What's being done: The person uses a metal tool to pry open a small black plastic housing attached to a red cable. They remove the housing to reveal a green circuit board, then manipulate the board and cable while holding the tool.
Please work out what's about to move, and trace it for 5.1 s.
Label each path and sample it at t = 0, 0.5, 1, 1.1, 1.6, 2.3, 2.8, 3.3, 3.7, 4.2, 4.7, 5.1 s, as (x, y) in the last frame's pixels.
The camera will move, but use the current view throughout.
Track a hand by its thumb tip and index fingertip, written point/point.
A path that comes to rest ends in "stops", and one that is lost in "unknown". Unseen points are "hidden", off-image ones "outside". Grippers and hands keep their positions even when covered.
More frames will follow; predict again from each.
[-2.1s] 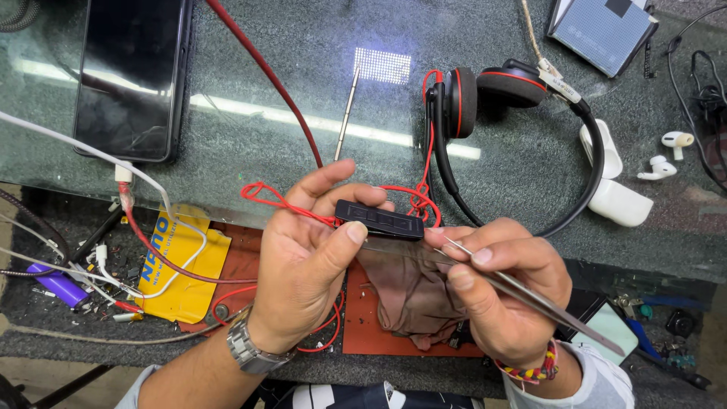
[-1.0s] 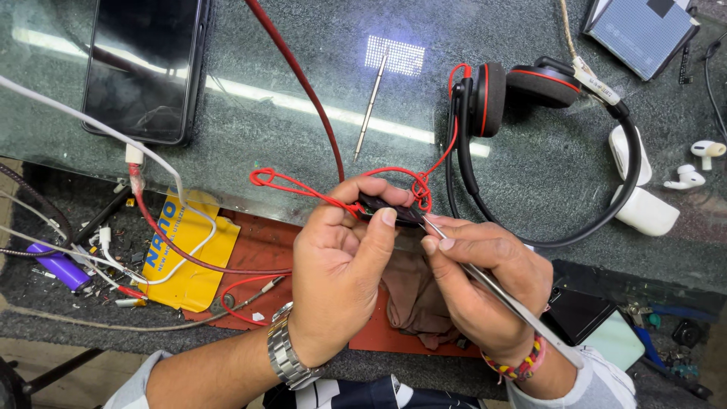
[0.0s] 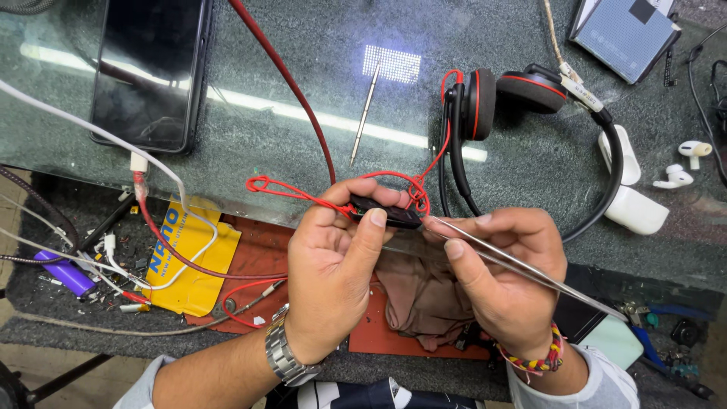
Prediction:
metal tweezers: (529, 269) (510, 271) (500, 273) (490, 288) (506, 256) (494, 277) (488, 282) (442, 306) (447, 302) (501, 273) (484, 257) (498, 249)
black plastic housing button cover: (386, 210) (382, 207) (380, 206) (379, 206) (378, 209) (383, 211) (383, 214) (380, 213) (381, 215) (403, 221) (415, 227) (424, 214)
black plastic housing back shell: (392, 223) (389, 220) (389, 219) (388, 220) (387, 221) (390, 223) hidden hidden hidden hidden (407, 238) (409, 235)
green circuit board with red cable: (356, 212) (353, 209) (354, 210) (353, 210) (352, 214) (355, 216) (358, 220) (356, 219) (357, 223) (371, 233) (398, 238) (406, 229)
left hand: (376, 214)/(379, 187) (374, 211)/(377, 184) (375, 210)/(380, 185) (373, 211)/(376, 184) (375, 216)/(374, 184) (378, 222)/(375, 182) (383, 226)/(378, 189) (380, 223)/(373, 190) (384, 224)/(381, 193) (397, 242)/(394, 192) (407, 253)/(408, 196) (399, 249)/(385, 179)
right hand: (458, 244)/(480, 224) (455, 247)/(467, 233) (447, 248)/(466, 242) (435, 250)/(455, 248) (444, 236)/(458, 234) (433, 246)/(453, 245) (426, 242)/(443, 242) (406, 254)/(411, 253) (412, 247)/(421, 247) (453, 240)/(463, 224) (433, 232)/(449, 222) (450, 226)/(462, 218)

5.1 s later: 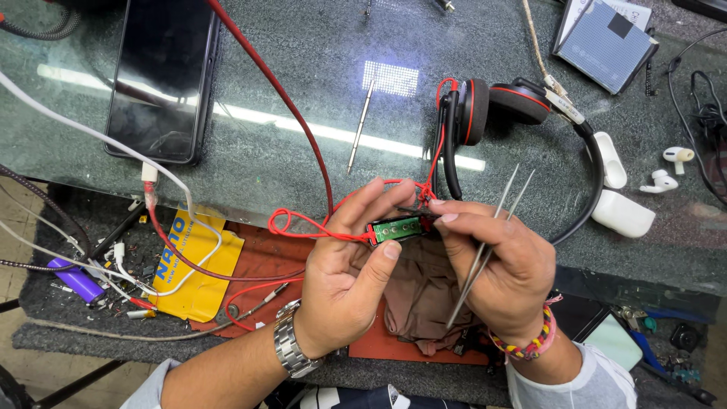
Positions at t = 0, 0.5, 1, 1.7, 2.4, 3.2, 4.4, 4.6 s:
metal tweezers: (485, 248) (568, 250) outside (711, 294) (554, 306) (484, 314) (494, 273) (489, 278)
black plastic housing button cover: (411, 212) (496, 204) (696, 224) (689, 233) (670, 227) stops
black plastic housing back shell: (400, 235) (400, 234) (426, 239) (422, 241) (426, 242) (412, 253) hidden hidden
green circuit board with red cable: (398, 229) (400, 229) (422, 237) (420, 238) (422, 241) (412, 251) (431, 246) (423, 249)
left hand: (391, 249)/(377, 183) (401, 255)/(365, 181) (430, 263)/(411, 204) (438, 281)/(403, 200) (431, 285)/(416, 209) (390, 242)/(405, 216) (408, 259)/(437, 244) (404, 252)/(435, 241)
right hand: (439, 227)/(450, 218) (518, 220)/(529, 216) (719, 247)/outside (704, 265)/(693, 266) (507, 276)/(520, 275) (422, 297)/(465, 303) (430, 260)/(433, 236) (424, 258)/(426, 233)

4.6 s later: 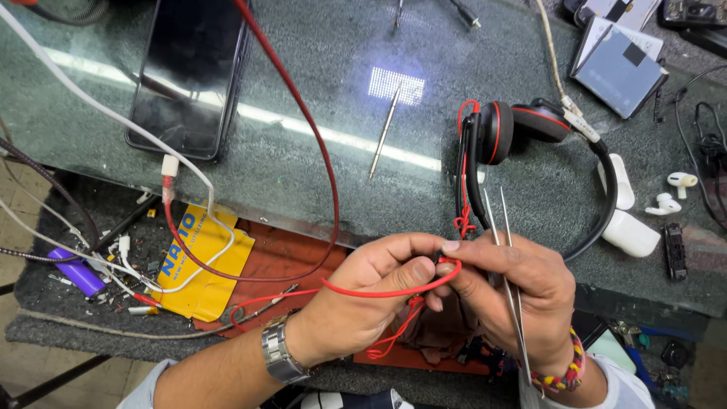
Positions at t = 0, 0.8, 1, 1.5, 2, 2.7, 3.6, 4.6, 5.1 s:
metal tweezers: (512, 295) (559, 301) (546, 307) (539, 318) (528, 327) (506, 342) (536, 314) (547, 332) (559, 314)
green circuit board with red cable: (445, 262) (414, 239) (413, 239) (412, 233) (420, 240) (418, 243) (416, 237) (433, 247) (448, 226)
left hand: (427, 265)/(456, 255) (386, 224)/(418, 206) (385, 223)/(417, 205) (394, 223)/(419, 184) (403, 231)/(429, 188) (399, 232)/(426, 199) (400, 237)/(420, 190) (410, 252)/(422, 202) (412, 243)/(418, 190)
right hand: (447, 271)/(451, 248) (606, 283)/(512, 279) (491, 296)/(504, 293) (508, 293)/(493, 281) (472, 294)/(491, 280) (447, 309)/(464, 304) (521, 281)/(484, 258) (482, 284)/(526, 297) (495, 263)/(539, 278)

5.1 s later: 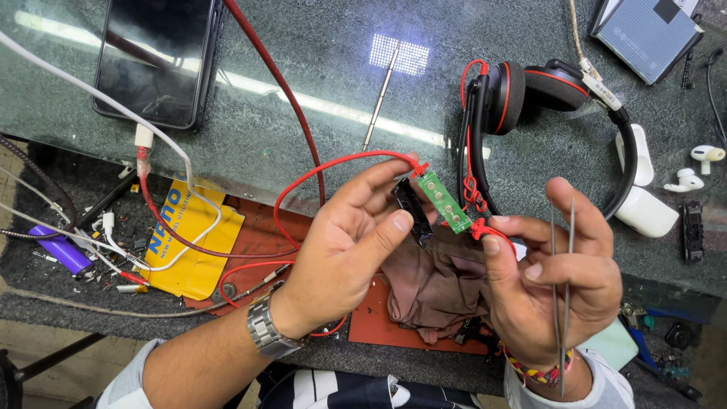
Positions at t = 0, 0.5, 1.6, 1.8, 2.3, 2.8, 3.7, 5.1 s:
metal tweezers: (562, 298) (550, 286) (529, 305) (530, 304) (525, 294) (532, 296) (517, 297) (510, 313)
black plastic housing back shell: (413, 212) (410, 213) (390, 189) (387, 175) (376, 190) stops
green circuit board with red cable: (444, 202) (435, 216) (475, 264) (472, 263) (465, 254) (475, 255) (461, 248) (456, 259)
left hand: (404, 220)/(412, 162) (402, 220)/(420, 167) (398, 211)/(390, 157) (385, 192)/(385, 149) (429, 266)/(446, 216) (432, 278)/(439, 255) (423, 272)/(420, 249) (429, 271)/(417, 250)
right hand: (494, 242)/(542, 258) (545, 260)/(544, 207) (460, 268)/(478, 270) (456, 266)/(472, 269) (454, 261)/(466, 261) (459, 270)/(474, 267) (451, 265)/(479, 257) (445, 273)/(479, 262)

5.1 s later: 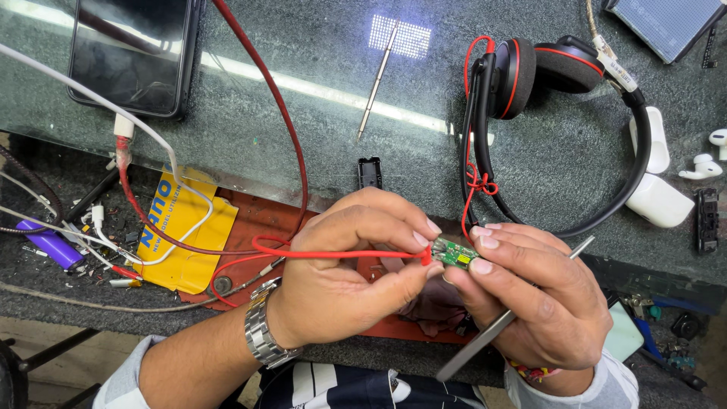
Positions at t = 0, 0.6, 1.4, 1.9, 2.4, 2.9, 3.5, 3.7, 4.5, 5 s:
metal tweezers: (513, 311) (521, 301) (526, 294) (522, 302) (545, 324) (413, 248) (479, 280) (702, 282) (508, 331) (509, 329)
black plastic housing back shell: (369, 176) (369, 176) (369, 176) (369, 176) (369, 176) (369, 176) (452, 207) (718, 245) (704, 223) (704, 223)
green circuit board with red cable: (456, 254) (456, 258) (460, 263) (437, 304) (453, 283) (473, 350) (462, 334) (455, 286) (436, 231) (441, 241)
left hand: (427, 267)/(414, 245) (415, 266)/(420, 246) (422, 282)/(427, 256) (432, 287)/(463, 274) (439, 310)/(445, 303) (447, 355)/(463, 342) (439, 344)/(457, 333) (433, 323)/(446, 310) (429, 279)/(440, 261) (424, 288)/(441, 270)
right hand: (445, 268)/(480, 257) (462, 264)/(481, 244) (447, 276)/(463, 265) (442, 312)/(450, 295) (457, 325)/(485, 280) (358, 241)/(379, 203) (438, 245)/(469, 212) (652, 238)/(690, 232) (449, 275)/(465, 253) (448, 287)/(469, 275)

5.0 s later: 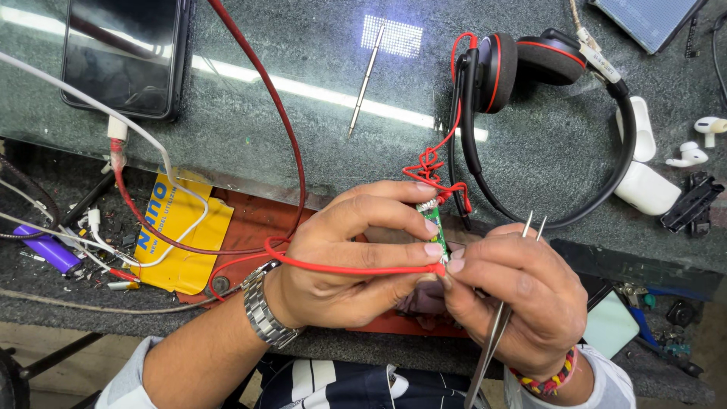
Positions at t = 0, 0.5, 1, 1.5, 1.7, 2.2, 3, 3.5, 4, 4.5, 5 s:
metal tweezers: (502, 314) (496, 319) (494, 321) (494, 310) (496, 316) (495, 319) (496, 318) (497, 318) (498, 314) (522, 299) (586, 401)
green circuit board with red cable: (435, 231) (439, 250) (441, 248) (439, 236) (440, 243) (442, 256) (442, 256) (443, 254) (442, 250) (401, 171) (407, 171)
left hand: (419, 277)/(434, 257) (420, 290)/(429, 276) (424, 286)/(433, 267) (428, 285)/(440, 268) (427, 284)/(440, 270) (434, 301)/(444, 279) (432, 298)/(442, 276) (428, 291)/(440, 273) (423, 282)/(434, 264) (401, 201)/(406, 182) (391, 191)/(399, 170)
right hand: (443, 275)/(463, 262) (434, 305)/(455, 285) (436, 302)/(454, 280) (435, 275)/(461, 252) (434, 284)/(458, 271) (436, 300)/(455, 286) (437, 303)/(462, 286) (438, 302)/(464, 282) (435, 289)/(466, 277) (471, 239)/(500, 241) (568, 376)/(496, 319)

